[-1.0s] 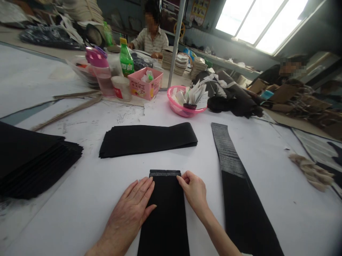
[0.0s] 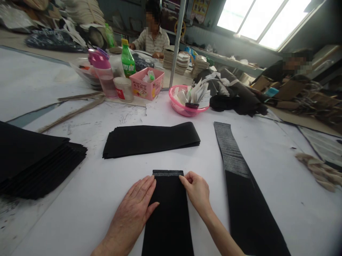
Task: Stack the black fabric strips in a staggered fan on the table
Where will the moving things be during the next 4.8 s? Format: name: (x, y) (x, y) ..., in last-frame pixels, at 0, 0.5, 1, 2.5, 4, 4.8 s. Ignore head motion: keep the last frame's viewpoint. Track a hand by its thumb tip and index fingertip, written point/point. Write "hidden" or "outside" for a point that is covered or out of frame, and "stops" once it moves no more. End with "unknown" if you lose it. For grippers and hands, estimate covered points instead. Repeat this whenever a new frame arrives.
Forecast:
black fabric strip with taped end: (169, 215) (169, 214) (169, 212) (168, 233) (167, 229) (168, 230)
left hand: (156, 201)/(158, 181) (157, 199)/(158, 182) (158, 200)/(158, 182) (158, 183)/(164, 180) (158, 175)/(160, 173) (158, 174)/(157, 177)
right hand: (183, 176)/(185, 184) (186, 177)/(186, 185) (187, 179)/(187, 184) (182, 175)/(183, 178) (170, 175)/(170, 173) (168, 174)/(166, 175)

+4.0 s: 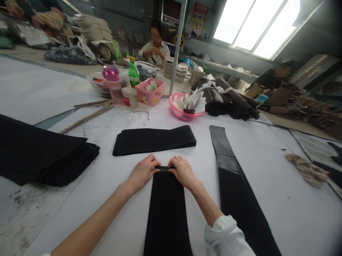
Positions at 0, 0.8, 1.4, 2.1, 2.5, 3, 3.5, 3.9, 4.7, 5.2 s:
left hand: (159, 169)/(161, 167) (159, 168)/(159, 171) (159, 171)/(160, 173) (158, 174)/(163, 172) (156, 176)/(162, 172) (158, 176)/(165, 169) (162, 176)/(169, 171) (162, 177)/(172, 170) (166, 176)/(176, 171) (168, 176)/(178, 170)
right hand: (170, 170)/(170, 168) (168, 169)/(166, 170) (169, 170)/(164, 169) (170, 171)/(163, 169) (169, 172)/(163, 170) (174, 172)/(170, 170) (174, 172)/(170, 171) (179, 171)/(175, 171) (182, 171)/(179, 171) (183, 172)/(180, 171)

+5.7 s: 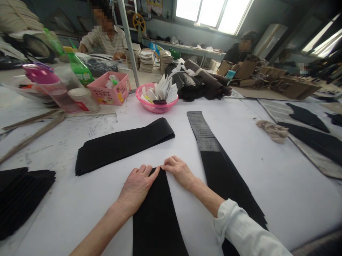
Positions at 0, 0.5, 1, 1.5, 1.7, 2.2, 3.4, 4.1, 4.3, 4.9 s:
black fabric strip with taped end: (155, 213) (155, 216) (155, 218) (152, 215) (151, 214) (152, 216) (154, 217) (156, 224) (156, 228) outside
left hand: (147, 178)/(159, 168) (147, 177)/(159, 168) (146, 179)/(154, 170) (139, 183)/(145, 172) (135, 183)/(140, 171) (129, 188)/(134, 174) (133, 183)/(142, 173) (127, 188)/(136, 182) (127, 186)/(131, 178) (133, 206)/(136, 204)
right hand: (166, 169)/(161, 168) (168, 168)/(159, 165) (167, 169)/(158, 165) (155, 177)/(148, 168) (154, 176)/(148, 168) (155, 176)/(154, 167) (160, 174)/(154, 168) (152, 172)/(154, 169) (153, 175)/(155, 171) (145, 203)/(149, 201)

